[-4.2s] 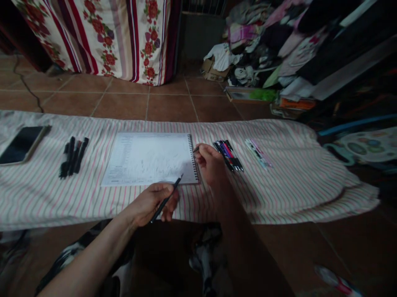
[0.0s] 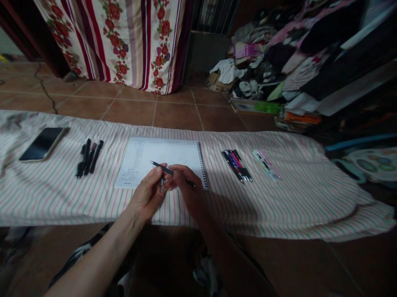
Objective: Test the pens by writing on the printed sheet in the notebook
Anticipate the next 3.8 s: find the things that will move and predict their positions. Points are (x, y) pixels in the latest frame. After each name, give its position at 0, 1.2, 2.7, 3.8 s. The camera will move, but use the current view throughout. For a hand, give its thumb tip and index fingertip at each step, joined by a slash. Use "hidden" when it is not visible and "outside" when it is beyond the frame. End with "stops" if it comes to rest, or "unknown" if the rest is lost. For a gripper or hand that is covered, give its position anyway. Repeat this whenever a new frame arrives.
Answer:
black pen barrel: (171, 172) (160, 181) (167, 173) (171, 178)
small silver pen tip cone: (152, 163) (169, 174) (172, 165) hidden
left hand: (164, 168)/(166, 166) (169, 179)/(169, 179) (167, 174)/(169, 175) (116, 167)/(122, 154)
right hand: (176, 172)/(169, 170) (172, 170)/(173, 176) (175, 169)/(171, 167) (187, 160)/(186, 162)

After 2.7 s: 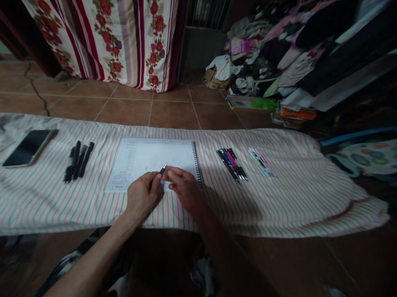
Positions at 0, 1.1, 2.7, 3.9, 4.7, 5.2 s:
black pen barrel: (159, 175) (164, 180) (183, 172) (164, 168) stops
pen cap with black clip: hidden hidden (198, 163) (189, 164) (190, 158) (191, 159)
left hand: (159, 175)/(162, 177) (107, 170)/(113, 156) (177, 172)/(181, 166) (165, 171)/(168, 172) (165, 172)/(165, 173) (164, 172)/(167, 169)
right hand: (168, 171)/(164, 168) (179, 161)/(179, 163) (203, 156)/(200, 158) (185, 162)/(185, 159) (190, 165)/(186, 161) (170, 166)/(168, 172)

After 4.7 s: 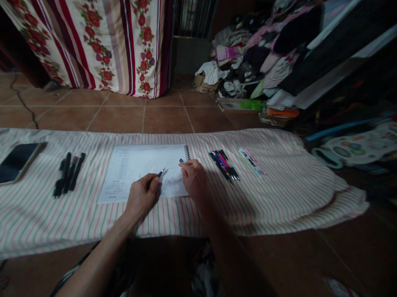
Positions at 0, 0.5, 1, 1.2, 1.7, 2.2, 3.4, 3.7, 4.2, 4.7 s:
small silver pen tip cone: (164, 170) (163, 173) (163, 173) (163, 173) hidden hidden hidden hidden (175, 173) (175, 173)
right hand: (184, 169)/(179, 165) (163, 172)/(162, 178) (164, 172)/(161, 171) (166, 170)/(164, 170) (164, 171)/(164, 171) (164, 171)/(164, 173) (169, 169)/(165, 170) (172, 167)/(168, 168) (176, 174)/(176, 176) (174, 177)/(178, 175)

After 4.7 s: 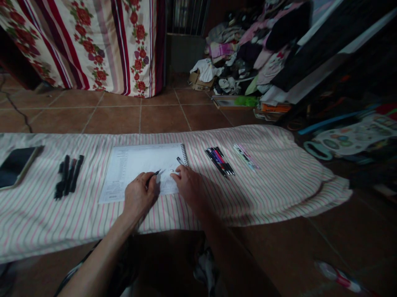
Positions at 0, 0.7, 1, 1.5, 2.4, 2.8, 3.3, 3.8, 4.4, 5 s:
black pen barrel: (154, 175) (155, 176) (155, 175) (156, 177) (155, 178) (153, 179) (151, 178) (149, 177) (150, 177) (141, 179)
thin pen ink refill: hidden hidden hidden hidden (162, 174) (170, 169) (179, 165) (179, 170) (172, 173) (174, 172)
right hand: (172, 174)/(176, 173) (175, 175)/(176, 175) (171, 173)/(171, 175) (162, 174)/(160, 175) (167, 169)/(165, 172) (180, 162)/(178, 165) (190, 159)/(188, 161) (188, 162)/(186, 166) (183, 168)/(180, 172) (182, 170)/(182, 179)

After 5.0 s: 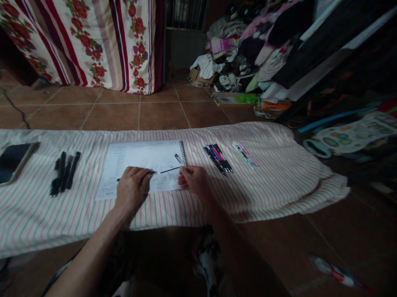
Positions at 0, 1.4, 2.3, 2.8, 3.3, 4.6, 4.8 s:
black pen barrel: (138, 176) (129, 166) (126, 172) (136, 159) (138, 157) (129, 168) (129, 168)
pen cap with black clip: (178, 158) (178, 158) (178, 158) (178, 158) (178, 157) (181, 145) (176, 146)
left hand: (151, 175)/(152, 172) (138, 174)/(144, 170) (135, 175)/(140, 167) (131, 175)/(135, 167) (139, 170)/(145, 160) (134, 171)/(142, 163) (138, 169)/(144, 159)
right hand: (179, 167)/(180, 176) (175, 173)/(173, 179) (174, 172)/(175, 177) (184, 166)/(181, 171) (178, 163)/(175, 159) (181, 148)/(179, 147) (177, 147)/(174, 146)

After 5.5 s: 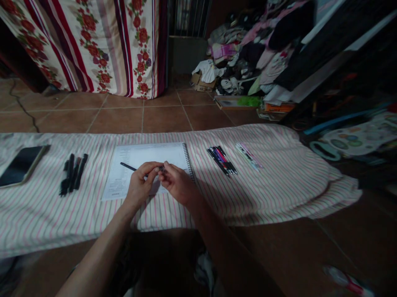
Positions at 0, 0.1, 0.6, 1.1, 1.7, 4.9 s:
pen cap with black clip: (161, 168) (160, 169) (161, 171) (183, 159) (183, 159) (179, 161)
left hand: (158, 168)/(163, 166) (158, 168)/(163, 166) (159, 169)/(163, 168) (142, 170)/(146, 166) (135, 175)/(143, 171) (134, 176)/(141, 173)
right hand: (165, 162)/(161, 169) (164, 161)/(161, 168) (163, 162)/(161, 171) (184, 155)/(184, 154) (185, 158)/(185, 156) unknown

